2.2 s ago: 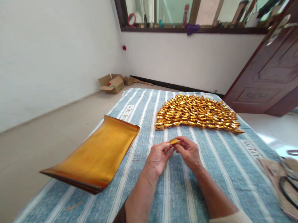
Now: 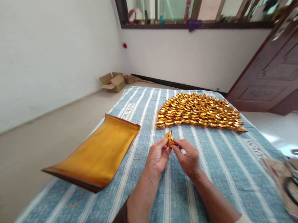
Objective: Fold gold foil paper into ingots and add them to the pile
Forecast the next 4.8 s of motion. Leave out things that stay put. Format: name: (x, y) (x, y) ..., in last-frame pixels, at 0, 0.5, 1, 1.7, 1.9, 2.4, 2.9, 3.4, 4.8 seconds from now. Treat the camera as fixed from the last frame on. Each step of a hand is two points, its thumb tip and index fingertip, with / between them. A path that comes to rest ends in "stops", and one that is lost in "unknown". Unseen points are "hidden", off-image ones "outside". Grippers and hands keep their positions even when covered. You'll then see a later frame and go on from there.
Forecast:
folded gold foil ingot: (169, 139) (169, 139) (169, 139) (170, 139) (170, 139) (169, 141) (173, 145) (174, 148) (172, 152)
left hand: (168, 139)/(167, 139) (168, 139)/(168, 139) (169, 139)/(168, 139) (168, 139)/(169, 138) (167, 139)/(169, 136) (167, 139)/(171, 136) (174, 142)/(174, 140) (175, 144)/(176, 142) (174, 145)/(174, 143)

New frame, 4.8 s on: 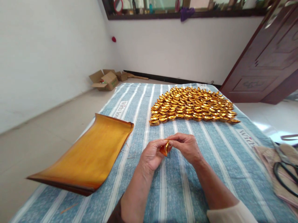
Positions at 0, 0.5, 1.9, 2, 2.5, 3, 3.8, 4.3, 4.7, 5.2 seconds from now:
folded gold foil ingot: (165, 148) (165, 149) (166, 136) (167, 137) (170, 145) stops
left hand: (168, 142)/(167, 139) (168, 143)/(167, 140) (160, 134)/(162, 134) (162, 136)/(160, 133) (167, 144)/(169, 145) stops
right hand: (168, 141)/(167, 141) (168, 143)/(167, 142) (168, 139)/(168, 140) (169, 140)/(170, 143) (173, 145)/(172, 148) (175, 141)/(175, 150) (174, 142)/(174, 147) stops

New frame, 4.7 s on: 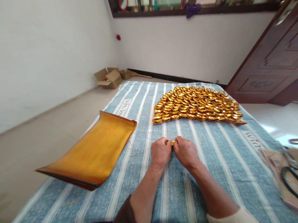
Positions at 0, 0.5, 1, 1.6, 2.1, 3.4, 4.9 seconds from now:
folded gold foil ingot: (173, 143) (173, 143) (173, 143) (174, 143) (173, 143) (183, 122) (181, 120)
right hand: (176, 142)/(176, 146) (176, 142)/(176, 146) (176, 142)/(176, 146) (179, 135)/(180, 146) (178, 138)/(179, 145) (190, 122)/(187, 126) (181, 124)/(181, 126)

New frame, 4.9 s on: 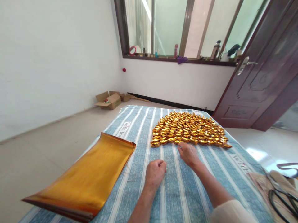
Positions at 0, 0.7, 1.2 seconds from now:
left hand: (164, 162)/(167, 168) (166, 167)/(168, 171) (139, 175)/(128, 166)
right hand: (180, 147)/(179, 149) (174, 160)/(175, 165) (174, 161)/(175, 166)

